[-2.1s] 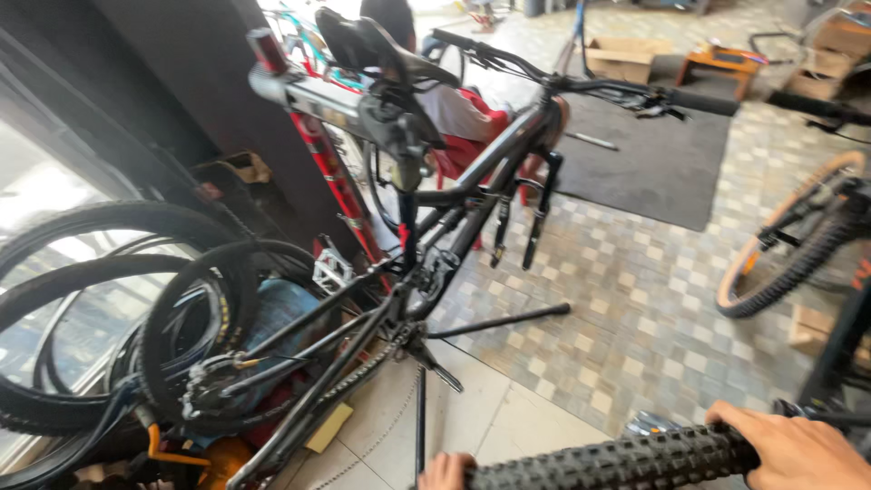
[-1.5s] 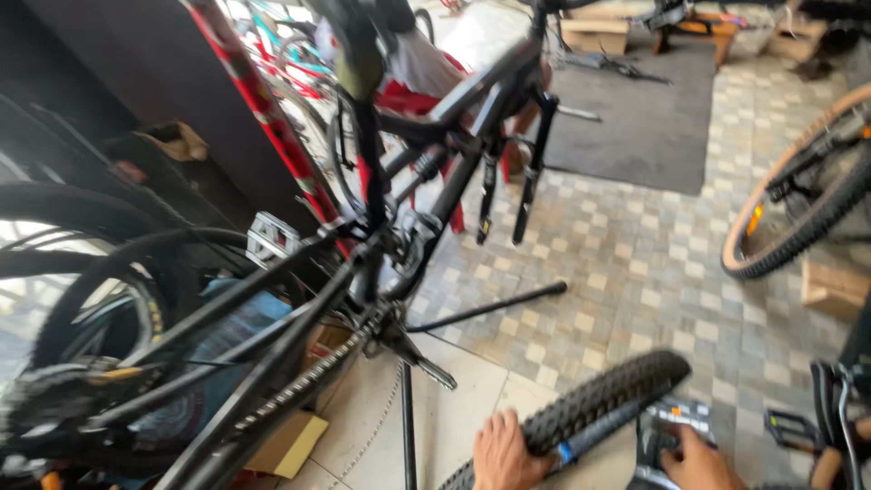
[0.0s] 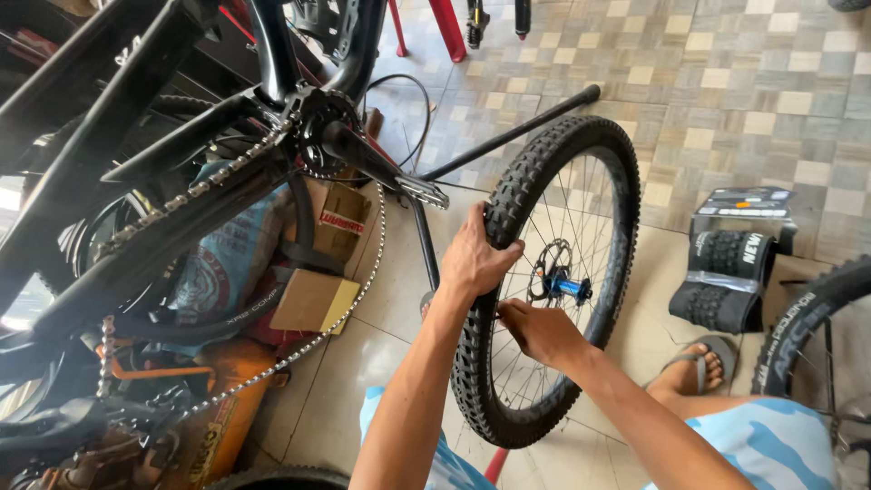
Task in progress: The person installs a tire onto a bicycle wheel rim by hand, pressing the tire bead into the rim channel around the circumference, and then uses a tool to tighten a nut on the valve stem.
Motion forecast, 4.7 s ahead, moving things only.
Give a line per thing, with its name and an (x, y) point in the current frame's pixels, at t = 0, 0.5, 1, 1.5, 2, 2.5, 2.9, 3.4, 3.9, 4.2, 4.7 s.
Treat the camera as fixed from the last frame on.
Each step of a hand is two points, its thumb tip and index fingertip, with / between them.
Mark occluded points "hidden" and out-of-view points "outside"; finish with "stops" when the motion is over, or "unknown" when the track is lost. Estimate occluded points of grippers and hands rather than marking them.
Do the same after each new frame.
bicycle wheel with knobby black tire and blue hub: (548, 283) (546, 282) (551, 287) (562, 302) (585, 276) (579, 261) (571, 310) (588, 290) (589, 281) (586, 283) (582, 286)
small teal valve tool: hidden hidden hidden hidden hidden hidden (767, 383) (535, 324) (522, 328) (519, 326) (515, 337)
left hand: (519, 244)/(481, 203) (517, 246)/(481, 204) (526, 248)/(490, 206) (564, 255)/(530, 218) (574, 232)/(530, 175) (531, 248)/(497, 193) (547, 296)/(512, 234) (535, 303)/(493, 257) (542, 293)/(490, 280) (538, 295)/(491, 289) (538, 301)/(494, 297)
right hand: (506, 322)/(502, 314) (495, 323)/(494, 311) (505, 320)/(506, 314) (751, 315)/(757, 297) unknown

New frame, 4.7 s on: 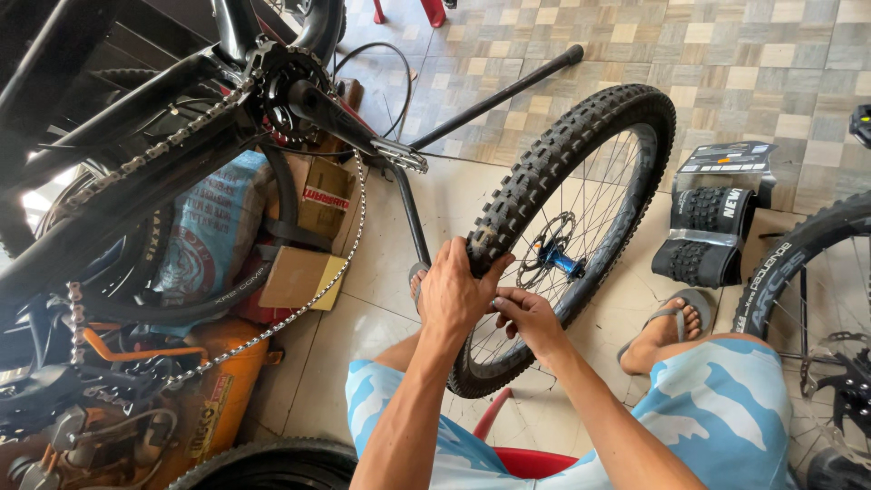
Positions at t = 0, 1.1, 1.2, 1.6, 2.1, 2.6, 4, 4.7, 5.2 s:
bicycle wheel with knobby black tire and blue hub: (558, 245) (560, 249) (561, 248) (564, 252) (565, 253) (573, 251) (570, 252) (571, 253) (576, 256)
small teal valve tool: (495, 302) (499, 310) (500, 310) (508, 303) (513, 308) hidden hidden hidden hidden
left hand: (513, 261)/(469, 260) (518, 267)/(469, 259) (518, 266)/(468, 259) (521, 264)/(472, 255) (522, 262)/(470, 257) (524, 271)/(489, 253) (521, 272)/(486, 252) (518, 277)/(486, 257) (536, 279)/(500, 259)
right hand: (499, 301)/(487, 295) (496, 303)/(486, 304) (495, 304)/(485, 304) (497, 308)/(491, 308) (490, 306)/(487, 300) (510, 295)/(512, 301) (512, 289)/(507, 299) (497, 316)/(492, 316) (523, 293)/(511, 296)

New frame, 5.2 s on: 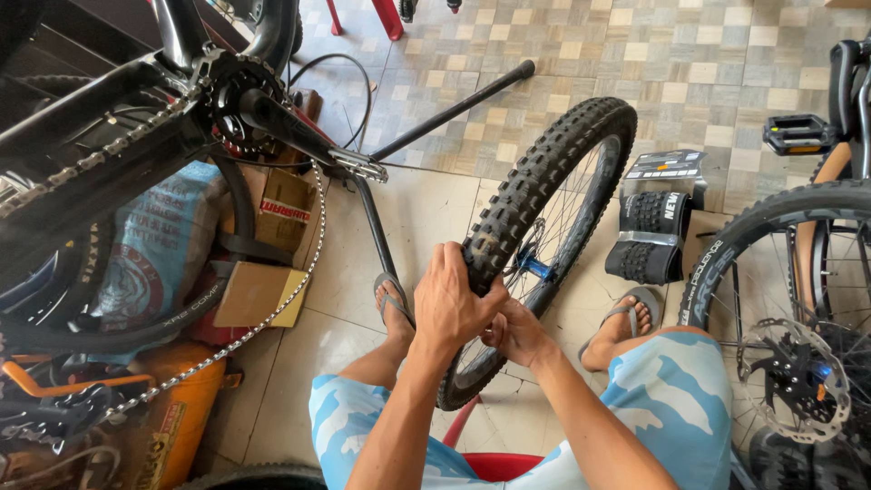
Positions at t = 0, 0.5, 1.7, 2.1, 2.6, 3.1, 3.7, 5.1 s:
bicycle wheel with knobby black tire and blue hub: (533, 255) (527, 255) (511, 264) (508, 266) (507, 271) (502, 276) (512, 274) (517, 270)
left hand: (498, 278)/(463, 260) (488, 279)/(455, 261) (460, 274)/(446, 266) (470, 279)/(450, 277) (471, 279)/(452, 276) (476, 295)/(445, 284) (483, 305)/(451, 288) (486, 298)/(453, 276)
right hand: (489, 294)/(477, 297) (476, 312)/(476, 322) (466, 323)/(468, 297) (470, 324)/(472, 332) (492, 311)/(483, 320) (473, 326)/(470, 328) (474, 325)/(467, 338) (482, 323)/(476, 320)

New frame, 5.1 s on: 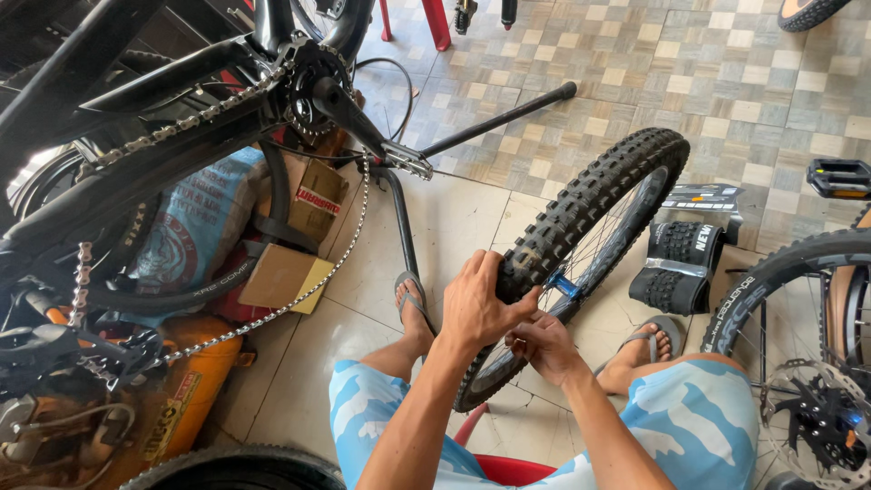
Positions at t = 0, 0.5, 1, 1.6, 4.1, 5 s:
bicycle wheel with knobby black tire and blue hub: (569, 269) (567, 270) (568, 268) (566, 273) (580, 298) (542, 263)
left hand: (535, 294)/(503, 269) (533, 293)/(501, 269) (533, 294)/(501, 268) (533, 294)/(500, 270) (544, 286)/(531, 247) (513, 241)/(486, 230)
right hand: (517, 322)/(510, 319) (525, 317)/(514, 318) (502, 320)/(504, 330) (514, 314)/(510, 320) outside (538, 228)/(525, 208)

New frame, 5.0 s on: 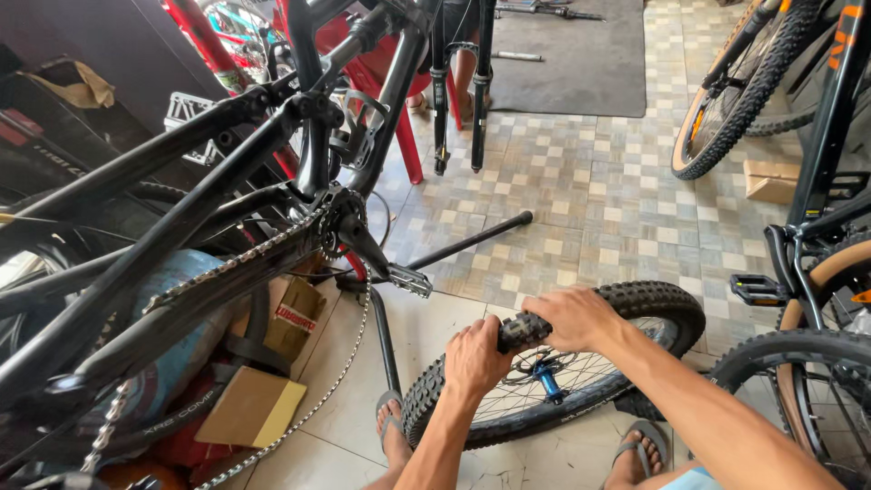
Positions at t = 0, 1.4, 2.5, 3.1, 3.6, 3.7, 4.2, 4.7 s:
bicycle wheel with knobby black tire and blue hub: (551, 365) (562, 364) (537, 403) (529, 377) (529, 363) (530, 366) (531, 379) (521, 386)
left hand: (521, 345)/(495, 335) (538, 352)/(517, 347) (506, 425)/(469, 347) (532, 354)/(500, 339) (525, 331)/(501, 324) (524, 331)/(501, 324) (528, 362)/(506, 355) (475, 383)/(453, 368)
right hand: (543, 332)/(529, 313) (564, 333)/(567, 323) (579, 387)/(574, 337) (541, 354)/(557, 330) (536, 330)/(552, 315) (536, 331)/(551, 313) (543, 363)/(565, 342) (629, 361)/(628, 312)

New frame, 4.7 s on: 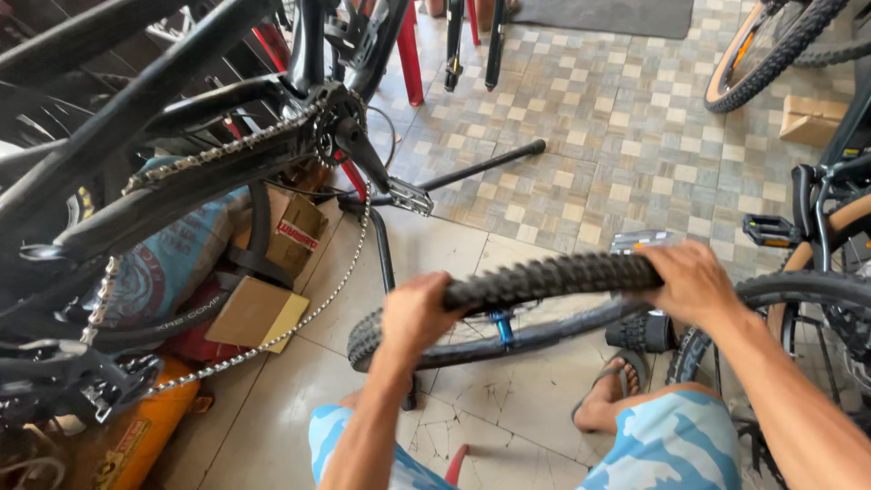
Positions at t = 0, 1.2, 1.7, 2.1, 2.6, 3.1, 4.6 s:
bicycle wheel with knobby black tire and blue hub: (514, 313) (555, 255) (558, 256) (559, 262) (526, 267) (513, 268) (531, 277)
left hand: (468, 308)/(448, 293) (532, 267)/(501, 268) (544, 274)/(513, 274) (548, 285)/(519, 284) (466, 303)/(441, 283) (507, 277)/(471, 261) (529, 284)/(496, 275)
right hand: (626, 296)/(631, 247) (537, 265)/(554, 234) (549, 271)/(561, 242) (554, 279)/(565, 252) (575, 271)/(544, 190) (529, 268)/(536, 239) (550, 278)/(566, 262)

